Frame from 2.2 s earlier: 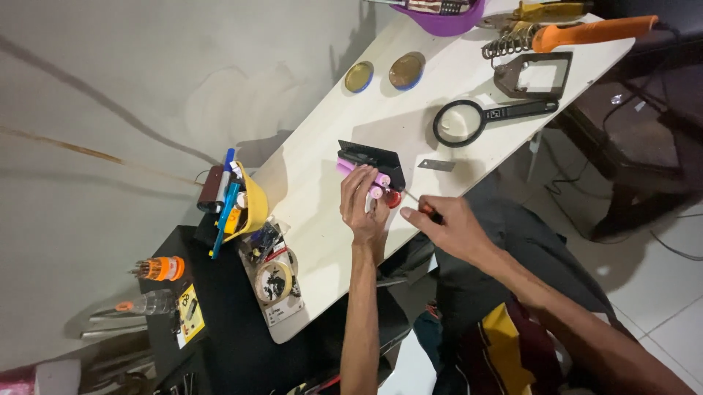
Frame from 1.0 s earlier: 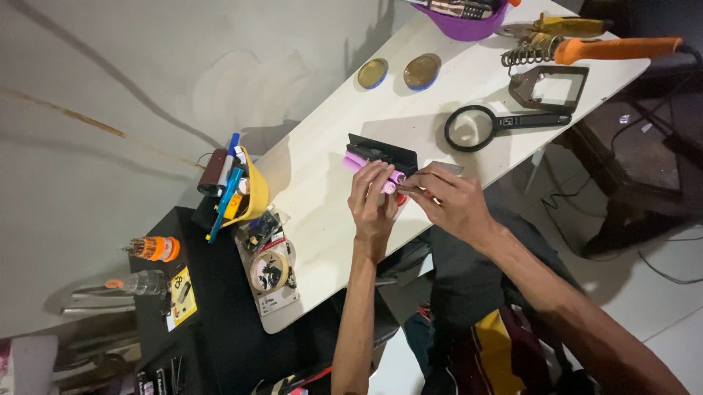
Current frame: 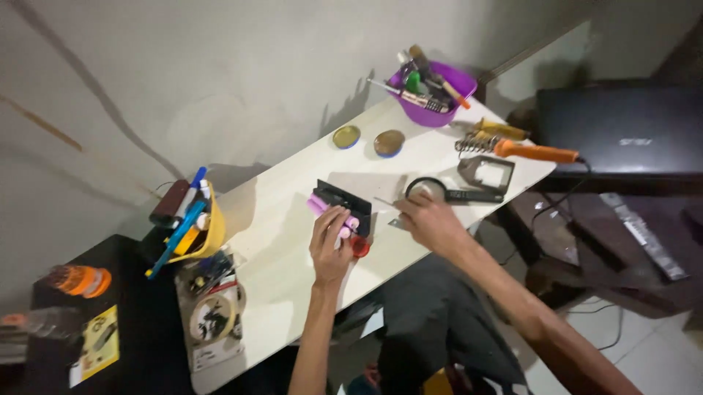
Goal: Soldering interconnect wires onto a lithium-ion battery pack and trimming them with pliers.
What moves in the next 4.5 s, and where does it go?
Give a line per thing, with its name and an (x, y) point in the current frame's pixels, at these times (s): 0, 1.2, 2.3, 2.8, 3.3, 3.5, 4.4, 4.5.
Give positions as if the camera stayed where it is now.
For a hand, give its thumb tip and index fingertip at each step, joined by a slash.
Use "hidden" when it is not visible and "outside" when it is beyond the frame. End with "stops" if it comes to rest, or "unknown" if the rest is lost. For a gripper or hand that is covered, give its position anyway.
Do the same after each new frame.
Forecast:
pink-cell battery pack with black casing: (338, 210) (339, 211) (338, 212) (341, 212) (356, 215) (356, 216) (339, 224) (338, 225)
small screwdriver with amber handle: (398, 206) (412, 221) stops
yellow-handled pliers: (490, 128) (490, 128) (515, 130) (472, 167) (418, 216) (414, 211) (391, 216) (386, 218)
left hand: (343, 225)/(348, 212) (345, 227)/(356, 215) (349, 229)/(357, 218) (365, 233)/(362, 220) (373, 236)/(372, 224) (378, 238)/(375, 225) (360, 256)/(328, 234) (353, 260)/(322, 239)
right hand: (399, 217)/(395, 207) (623, 164)/(581, 169) (529, 147)/(531, 139) (594, 236)/(597, 219) (386, 227)/(402, 215) (387, 225)/(402, 221) (368, 233)/(380, 224) (366, 234)/(376, 224)

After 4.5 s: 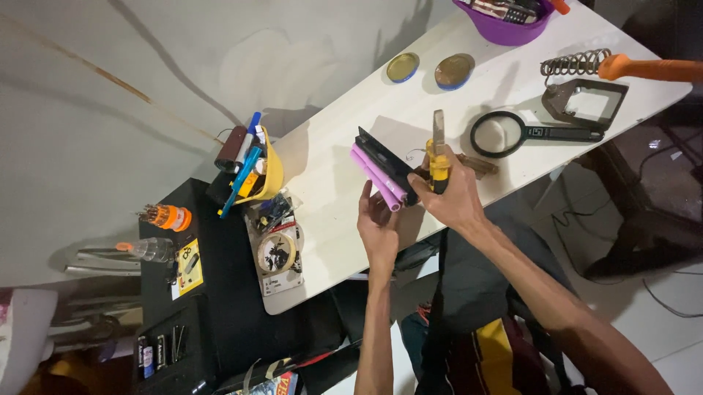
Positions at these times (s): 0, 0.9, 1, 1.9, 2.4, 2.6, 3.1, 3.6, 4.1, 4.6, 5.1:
yellow-handled pliers: (438, 161) (428, 154) (437, 148) (451, 140) (456, 135) (460, 136) (458, 149) (470, 193) (463, 215) (442, 173) (440, 167)
left hand: (402, 206)/(370, 183) (386, 178)/(390, 185) (390, 175)/(392, 182) (394, 176)/(388, 179) (421, 198)/(417, 165) (415, 194)/(422, 173) (423, 203)/(428, 182) (421, 204)/(426, 182) (417, 207)/(420, 184) (415, 205)/(420, 187) (413, 206)/(421, 191)
right hand: (414, 179)/(426, 168) (408, 177)/(422, 157) (416, 175)/(425, 161) (422, 170)/(436, 158) (424, 167)/(439, 156) (428, 166)/(441, 157) (431, 178)/(439, 170) (455, 202)/(459, 219) (442, 229)/(456, 241) (428, 190)/(447, 186) (426, 190)/(444, 182)

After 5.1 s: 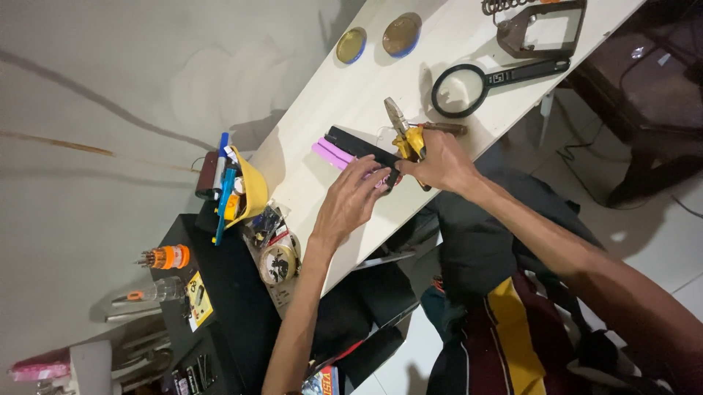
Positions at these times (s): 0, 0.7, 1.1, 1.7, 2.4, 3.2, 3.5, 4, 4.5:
yellow-handled pliers: (408, 140) (415, 170) (422, 159) (424, 145) (435, 218) (425, 210) (428, 209) (429, 211) (432, 217)
left hand: (386, 188)/(390, 171) (366, 186)/(374, 172) (374, 189)/(382, 174) (387, 186)/(384, 166) (395, 183)/(390, 167) (394, 186)/(390, 169) (395, 187)/(392, 175) (397, 184)/(394, 178) (397, 184)/(392, 182)
right hand: (397, 168)/(416, 154) (390, 183)/(403, 188) (391, 170)/(409, 180) (395, 158)/(416, 163) (414, 223)/(439, 247) (397, 219)/(430, 243) (406, 217)/(427, 245) (413, 216)/(430, 233) (414, 221)/(432, 234)

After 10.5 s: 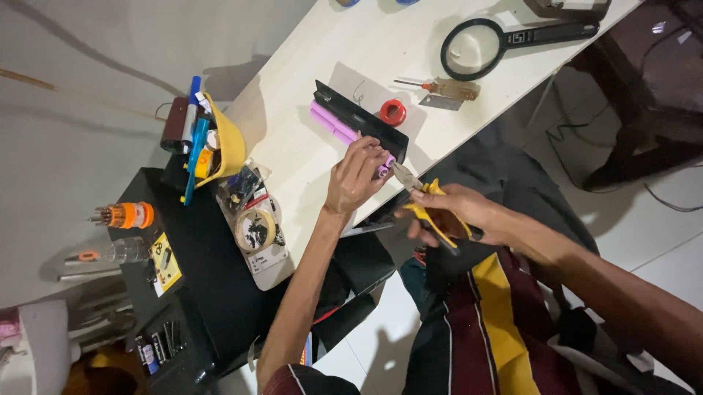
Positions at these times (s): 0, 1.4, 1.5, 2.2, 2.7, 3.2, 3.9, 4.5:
yellow-handled pliers: (424, 196) (431, 197) (430, 197) (431, 196) (423, 189) (424, 187) (428, 187) (431, 182)
right hand: (409, 192)/(410, 220) (403, 200)/(415, 216) (411, 198)/(414, 220) (410, 199)/(418, 218) (407, 192)/(408, 217) (407, 186)/(410, 210) (412, 198)/(426, 205) (421, 199)/(442, 207)

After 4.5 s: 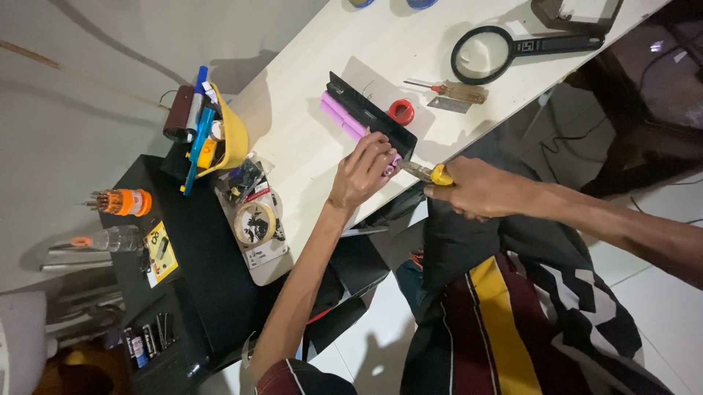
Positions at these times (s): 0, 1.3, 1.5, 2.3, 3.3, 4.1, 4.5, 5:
yellow-handled pliers: (437, 178) (430, 185) (430, 185) (426, 191) (420, 201) (428, 196) (425, 190) (428, 188)
right hand: (427, 194)/(446, 203) (412, 184)/(410, 211) (406, 185)/(413, 213) (404, 190)/(419, 205) (415, 186)/(412, 218) (400, 191)/(418, 225) (396, 190)/(417, 216) (406, 186)/(416, 205)

